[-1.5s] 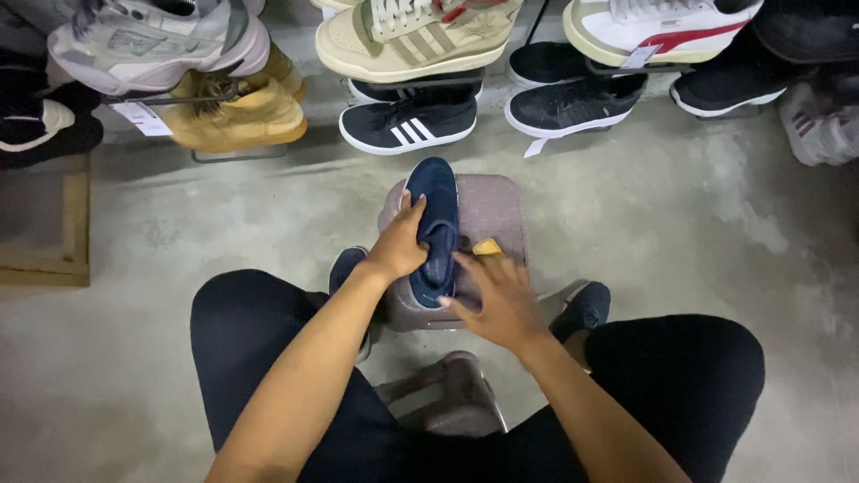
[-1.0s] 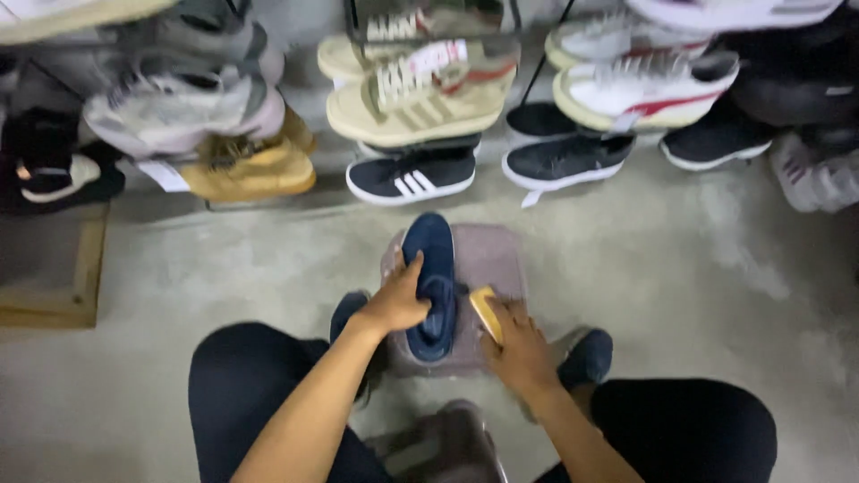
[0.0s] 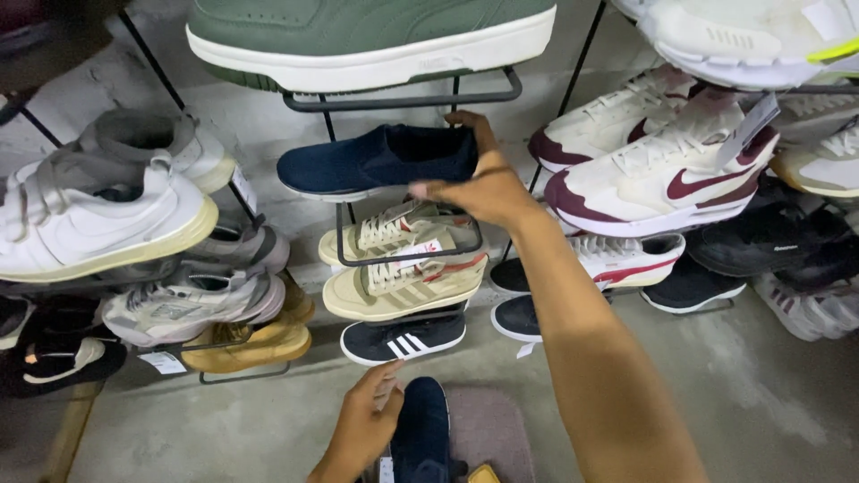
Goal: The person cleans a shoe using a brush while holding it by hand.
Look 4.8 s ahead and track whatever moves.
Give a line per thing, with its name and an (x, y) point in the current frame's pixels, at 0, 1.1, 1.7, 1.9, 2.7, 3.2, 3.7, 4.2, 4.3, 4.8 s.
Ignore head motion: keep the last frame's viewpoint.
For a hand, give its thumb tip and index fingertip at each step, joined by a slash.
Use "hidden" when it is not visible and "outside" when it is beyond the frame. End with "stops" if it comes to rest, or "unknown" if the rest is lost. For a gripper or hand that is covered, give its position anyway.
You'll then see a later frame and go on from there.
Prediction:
navy slip-on shoe: (380, 161) (454, 376) (420, 414) (438, 409) (470, 422) (500, 414) (519, 427) (517, 425) (516, 428) (503, 416)
wooden shoe brush: (483, 475) (483, 475) (488, 479) (489, 480) (523, 479) (537, 465) (561, 461) outside (562, 459) outside
left hand: (399, 389)/(405, 362) (416, 441)/(424, 368) (415, 408)/(411, 382) (431, 410)/(431, 382) (449, 422)/(463, 406) (472, 429)/(483, 409) (493, 440)/(505, 433) (490, 441)/(505, 432) (492, 444)/(503, 431) (474, 428)/(485, 417)
right hand: (412, 192)/(445, 120) (474, 453)/(550, 420) outside/(514, 459) outside/(497, 482) outside/(534, 459) (524, 482)/(549, 443) (556, 476)/(575, 434) outside/(556, 460) (552, 472)/(575, 435) outside/(554, 474)

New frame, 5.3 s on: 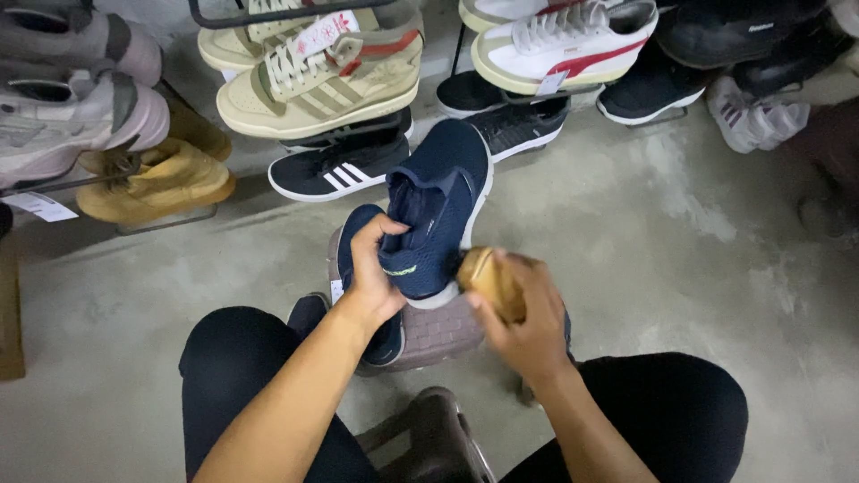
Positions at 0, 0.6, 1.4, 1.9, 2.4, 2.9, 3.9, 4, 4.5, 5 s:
navy slip-on shoe: (438, 211) (450, 210) (450, 226) (449, 219) (470, 232) (454, 243) (466, 222) (462, 213) (456, 201) (449, 198)
wooden shoe brush: (490, 283) (483, 285) (503, 260) (494, 277) (522, 299) (498, 300) (510, 258) (512, 258) (505, 253) (498, 259)
left hand: (403, 231)/(420, 222) (411, 228)/(428, 224) (421, 235)/(436, 231) (421, 230)/(436, 226) (440, 236)/(456, 233) (423, 249)/(441, 238) (443, 253)/(445, 208) (437, 246)/(435, 200) (433, 206)/(424, 191) (453, 209)/(433, 194)
right hand: (476, 293)/(501, 256) (462, 301)/(489, 258) (480, 265)/(509, 229) (470, 288)/(497, 246) (504, 304)/(538, 260) (471, 315)/(497, 263) (514, 276)/(520, 231) (514, 269)/(523, 228) (521, 233)/(505, 210) (506, 257)/(515, 228)

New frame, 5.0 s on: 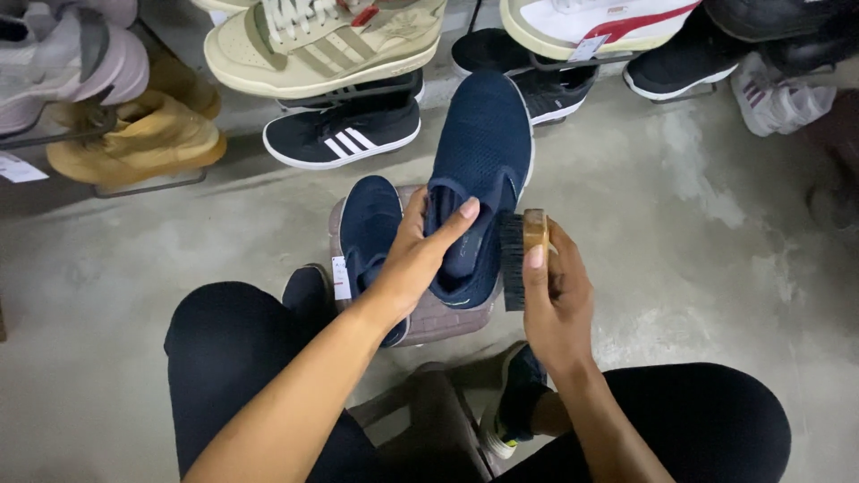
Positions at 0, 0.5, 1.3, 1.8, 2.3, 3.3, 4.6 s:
navy slip-on shoe: (478, 185) (462, 191) (435, 200) (424, 208) (422, 211) (428, 214) (423, 202)
wooden shoe brush: (526, 255) (504, 290) (500, 281) (504, 271) (481, 294) (501, 284) (516, 276)
left hand: (486, 201)/(457, 178) (463, 179)/(455, 196) (483, 212)/(426, 191) (480, 198)/(423, 197) (475, 196)/(406, 201) (473, 204)/(423, 201) (477, 198)/(399, 194)
right hand: (537, 254)/(545, 221) (480, 311)/(505, 246) (485, 292)/(511, 235) (485, 284)/(516, 232) (456, 315)/(480, 251) (475, 305)/(506, 250) (489, 287)/(523, 234)

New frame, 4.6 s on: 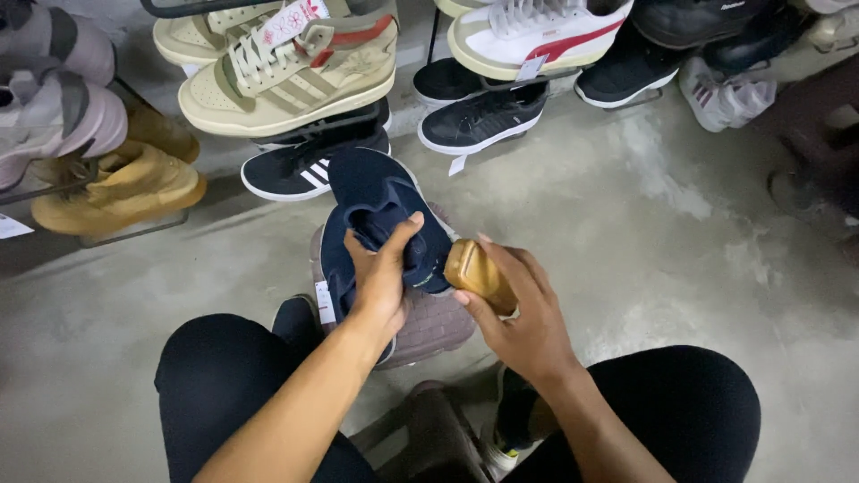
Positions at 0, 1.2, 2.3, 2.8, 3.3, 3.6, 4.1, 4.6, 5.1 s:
navy slip-on shoe: (389, 217) (395, 206) (426, 214) (438, 212) (468, 230) (459, 213) (453, 201) (461, 199) (436, 203)
wooden shoe brush: (481, 275) (456, 286) (498, 264) (505, 274) (487, 288) (489, 282) (482, 285) (512, 267) (483, 285)
left hand: (435, 207)/(369, 213) (437, 205)/(396, 214) (456, 209)/(428, 209) (435, 204)/(425, 219) (454, 240)/(433, 231) (438, 242)/(434, 245) (428, 239)/(416, 248) (426, 273)/(432, 232) (439, 214)/(432, 217)
right hand: (458, 289)/(481, 236) (445, 303)/(461, 251) (475, 274)/(501, 226) (481, 279)/(516, 234) (451, 302)/(490, 244) (455, 300)/(500, 252) (450, 300)/(487, 250) (476, 282)/(512, 235) (454, 302)/(481, 250)

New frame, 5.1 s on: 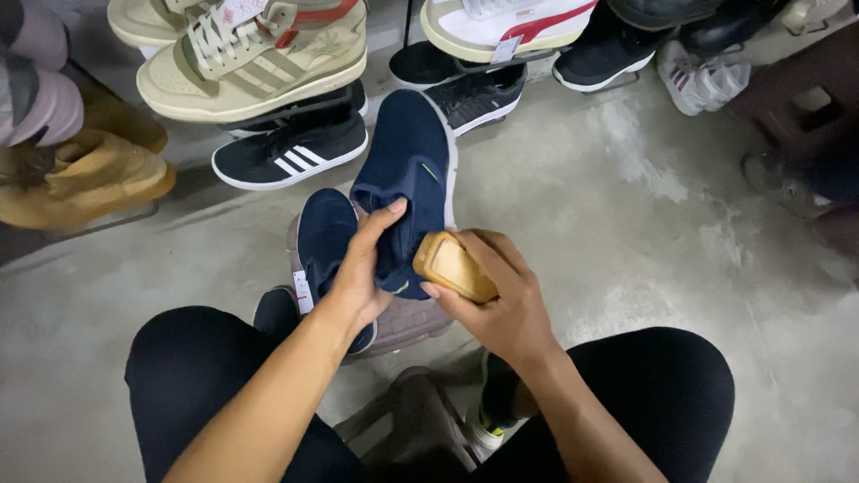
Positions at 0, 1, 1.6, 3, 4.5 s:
navy slip-on shoe: (407, 185) (366, 205) (363, 194) (373, 196) (371, 196)
wooden shoe brush: (455, 267) (424, 280) (447, 255) (439, 274) (452, 267)
left hand: (409, 197)/(404, 200) (380, 198)/(350, 231) (393, 157)/(365, 195) (396, 166)/(374, 197) (395, 169)/(364, 204)
right hand: (426, 285)/(452, 233) (401, 299)/(420, 245) (419, 272)/(451, 224) (419, 289)/(433, 244) (434, 280)/(449, 239)

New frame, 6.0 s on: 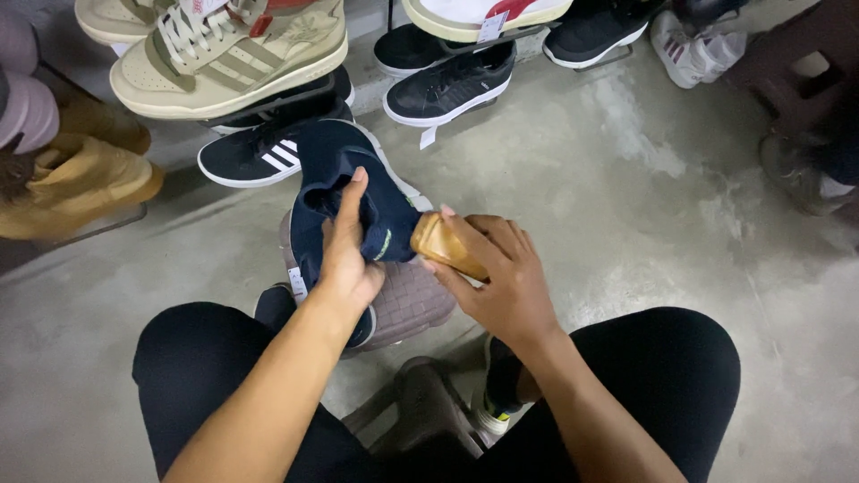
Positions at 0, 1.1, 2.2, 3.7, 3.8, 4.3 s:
navy slip-on shoe: (354, 188) (370, 189) (357, 185) (371, 178) (361, 171) (372, 197)
wooden shoe brush: (451, 246) (443, 263) (442, 256) (437, 279) (452, 259) (463, 243)
left hand: (373, 158)/(363, 188) (399, 167)/(374, 198) (397, 148)/(353, 177) (382, 159)/(360, 173) (372, 154)/(353, 169) (364, 175)/(386, 183)
right hand: (430, 263)/(442, 212) (420, 276)/(436, 238) (419, 263)/(437, 220) (406, 293)/(425, 243) (428, 273)/(446, 228) (445, 255)/(468, 212)

